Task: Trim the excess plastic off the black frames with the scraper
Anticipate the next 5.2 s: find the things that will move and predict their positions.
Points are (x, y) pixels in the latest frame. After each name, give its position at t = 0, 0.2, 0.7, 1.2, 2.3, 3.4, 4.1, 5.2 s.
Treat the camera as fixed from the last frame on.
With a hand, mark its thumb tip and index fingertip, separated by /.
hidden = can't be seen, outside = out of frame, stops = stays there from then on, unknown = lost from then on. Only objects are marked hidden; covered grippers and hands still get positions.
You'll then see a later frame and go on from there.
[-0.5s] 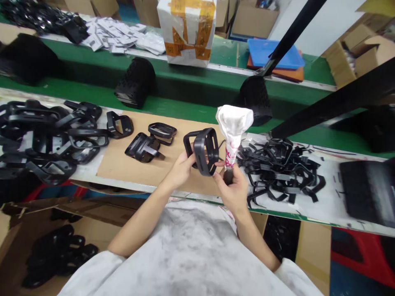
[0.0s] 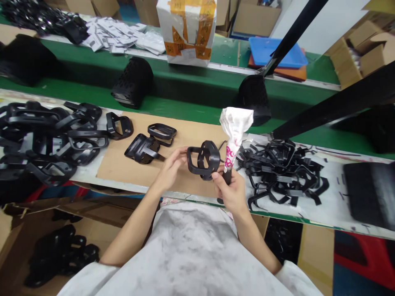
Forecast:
black plastic frame with handle: (204, 160) (201, 163) (200, 157) (201, 152) (203, 150) (202, 149) hidden (188, 183)
mallet-like tool with white wrapped head: (232, 148) (219, 152) (216, 141) (222, 167) (226, 168) (215, 171) stops
left hand: (185, 158)/(191, 149) (191, 165)/(196, 149) (192, 157)/(195, 146) (190, 153)/(194, 141) stops
right hand: (213, 171)/(215, 174) (208, 163)/(210, 168) (206, 155)/(207, 157) (222, 183)/(222, 172) (221, 183)/(218, 174) (217, 185)/(214, 176) (221, 178)/(215, 167) (200, 174)/(193, 165)

